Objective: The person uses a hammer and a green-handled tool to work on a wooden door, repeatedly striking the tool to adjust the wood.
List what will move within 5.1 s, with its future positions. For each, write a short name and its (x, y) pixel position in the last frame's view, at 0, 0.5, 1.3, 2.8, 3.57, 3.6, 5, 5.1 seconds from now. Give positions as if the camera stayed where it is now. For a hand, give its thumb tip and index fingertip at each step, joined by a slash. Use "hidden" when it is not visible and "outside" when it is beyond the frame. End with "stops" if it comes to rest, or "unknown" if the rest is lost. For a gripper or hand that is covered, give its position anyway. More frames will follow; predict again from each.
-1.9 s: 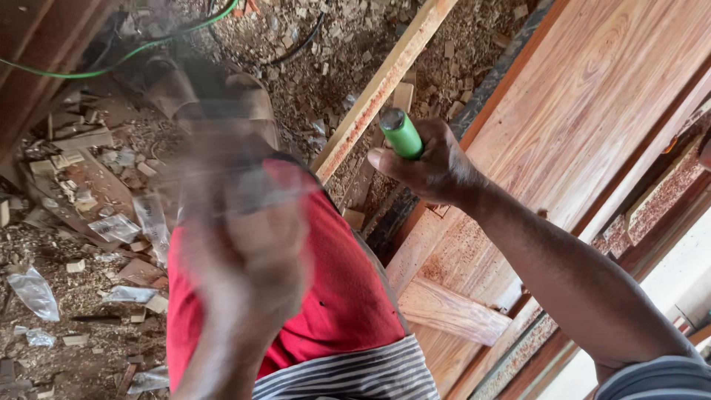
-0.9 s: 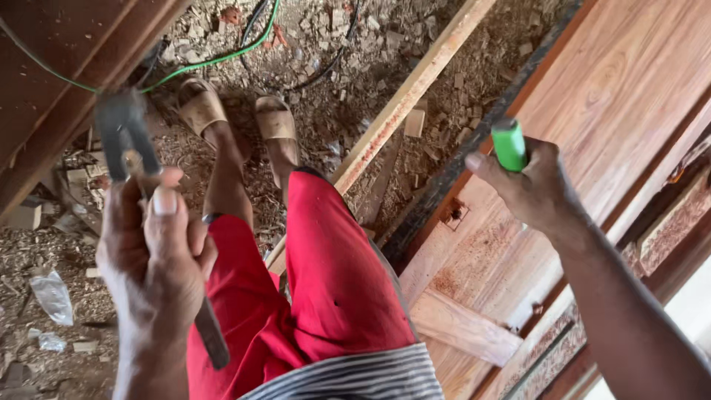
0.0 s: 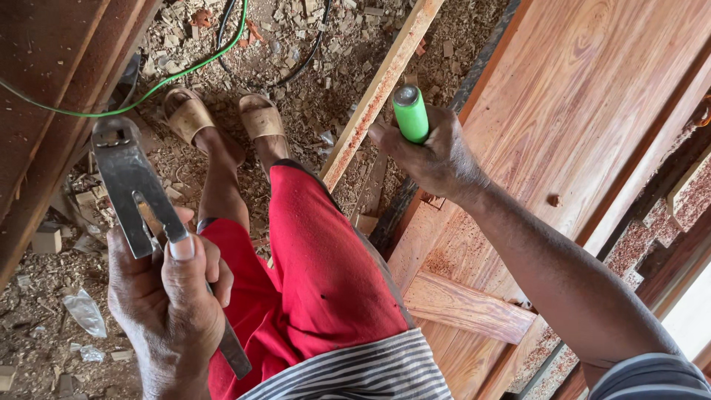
claw hammer: (142, 206) (161, 179) (318, 128) (328, 131) (150, 54) (99, 47) (341, 132) (336, 136)
green-handled chisel: (413, 122) (398, 129) (398, 137) (368, 123) (381, 126) (381, 120) (388, 142) (394, 143)
left hand: (181, 239)/(186, 221) (188, 214)/(189, 203) (306, 171)/(307, 165) (317, 166)/(312, 146) (122, 100)/(177, 120) (187, 123)/(217, 116) (281, 164)/(293, 128) (311, 173)/(321, 147)
right hand: (374, 131)/(397, 148) (361, 146)/(390, 160) (363, 149)/(381, 155) (354, 150)/(367, 156) (354, 145)/(377, 152) (354, 147)/(373, 152) (358, 154)/(382, 163) (358, 157)/(376, 166)

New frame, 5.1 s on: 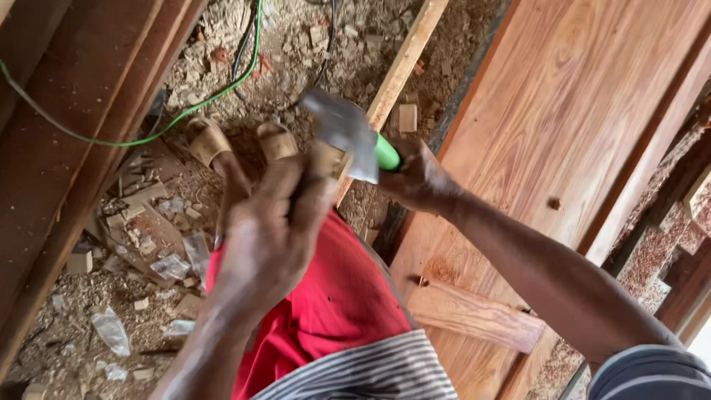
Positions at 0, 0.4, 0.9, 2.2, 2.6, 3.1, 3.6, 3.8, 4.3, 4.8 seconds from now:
claw hammer: (330, 150) (244, 133) (320, 173) (217, 200) (243, 122) (328, 159) (168, 92) (270, 130) (139, 199) (170, 194)
green-handled chisel: (387, 156) (378, 170) (368, 157) (399, 126) (378, 142) (380, 144) (378, 130) (386, 137) (478, 141) (384, 137)
left hand: (309, 182)/(317, 160) (255, 181)/(260, 143) (246, 159)/(259, 149) (224, 228)/(233, 213) (248, 168)/(265, 144) (335, 178)/(330, 162) (197, 130)/(227, 104) (201, 159)/(224, 141) (153, 220)/(177, 210) (177, 221)/(196, 214)
right hand: (355, 169)/(372, 177) (358, 178)/(367, 181) (350, 188)/(362, 185) (371, 150)/(382, 153) (361, 164)/(374, 171) (357, 168)/(374, 168) (360, 161)/(376, 166) (364, 161)/(385, 167) (433, 152)/(450, 171) (363, 149)/(375, 156)

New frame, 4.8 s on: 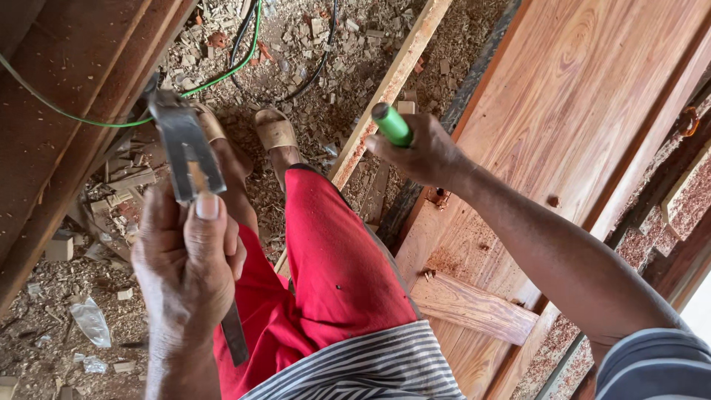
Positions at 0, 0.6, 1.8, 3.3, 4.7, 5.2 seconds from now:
claw hammer: (194, 169) (340, 138) (170, 230) (343, 148) (205, 127) (205, 173)
green-handled chisel: (396, 129) (387, 124) (564, 155) (385, 153) (372, 152) (515, 161)
left hand: (202, 196)/(217, 192) (297, 147)/(300, 140) (212, 258)/(204, 230) (266, 153)/(285, 148) (255, 155)/(256, 146) (222, 187)/(232, 177)
right hand: (374, 140)/(385, 147) (366, 146)/(379, 150) (531, 154)/(529, 156) (366, 175)/(383, 178) (363, 180)/(373, 179) (456, 165)/(470, 183)

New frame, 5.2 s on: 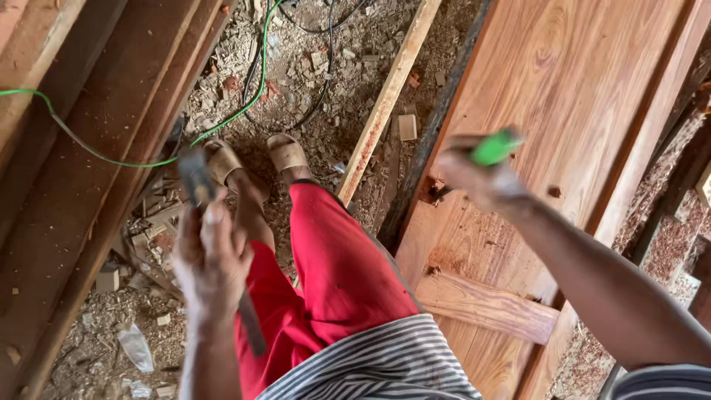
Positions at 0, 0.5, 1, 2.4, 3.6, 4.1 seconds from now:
claw hammer: (201, 191) (162, 284) (133, 310) (585, 50) (424, 31) (390, 107)
green-handled chisel: (489, 152) (443, 180) (545, 129) (468, 136) (538, 164) (499, 140)
left hand: (214, 202)/(227, 194) (181, 296)/(195, 283) (164, 324)/(173, 302) (515, 92)/(513, 48) (428, 57)/(395, 66) (389, 136)/(372, 111)
right hand: (434, 163)/(450, 179) (438, 195)/(446, 188) (505, 127)/(508, 140) (445, 130)/(444, 144) (515, 168)/(514, 170) (465, 126)/(474, 146)

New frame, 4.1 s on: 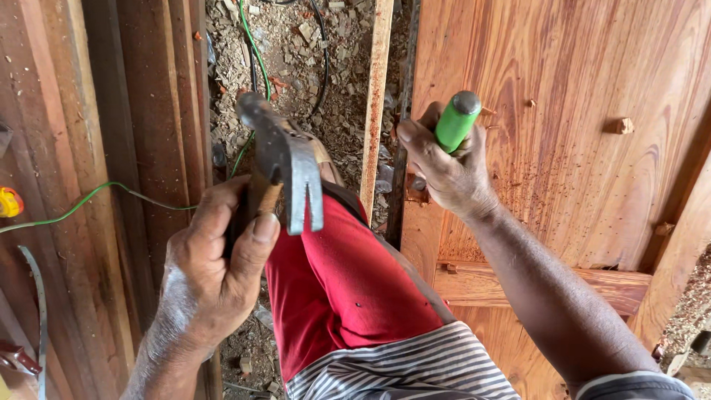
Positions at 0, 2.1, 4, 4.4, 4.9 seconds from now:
claw hammer: (270, 178) (195, 217) (356, 9) (244, 147) (313, 163)
green-handled chisel: (452, 130) (482, 109) (453, 113) (453, 110) (445, 128)
left hand: (266, 222)/(258, 184) outside (334, 72)/(342, 74) (248, 202)/(247, 151) (304, 233)/(298, 167)
right hand: (400, 130)/(423, 148) (429, 119)/(455, 135) (419, 143)/(410, 145) (405, 119)/(413, 124) (402, 130)/(423, 152)

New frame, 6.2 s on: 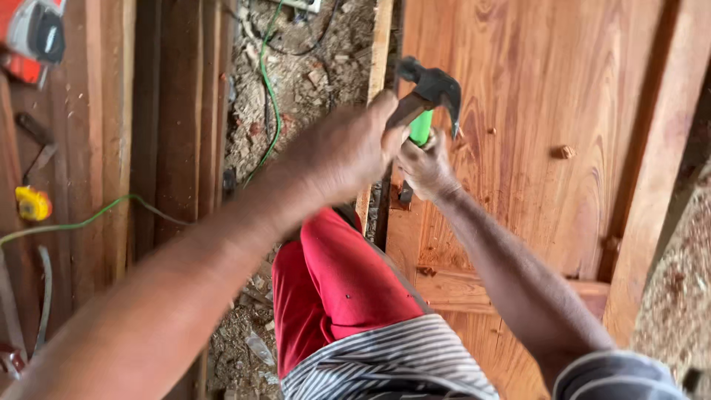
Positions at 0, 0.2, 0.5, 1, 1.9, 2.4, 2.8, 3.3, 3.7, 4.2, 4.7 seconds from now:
claw hammer: (413, 106) (417, 54) outside (404, 82) (264, 219) (276, 269) (272, 294) (230, 314) hidden (306, 250) (269, 285)
green-handled chisel: (420, 131) (417, 129) (417, 122) (415, 119) (435, 216) (456, 167) (441, 175) (432, 187) (413, 176) (397, 271) (461, 170)
right hand: (389, 145)/(394, 155) (384, 137)/(393, 153) (387, 138)/(396, 155) (382, 129)/(396, 145) (416, 233)/(430, 201) (411, 169)/(426, 183) (399, 172)/(421, 189) (397, 176)/(411, 188) (382, 174)/(393, 186) (370, 266)/(390, 259) (419, 162)/(434, 179)

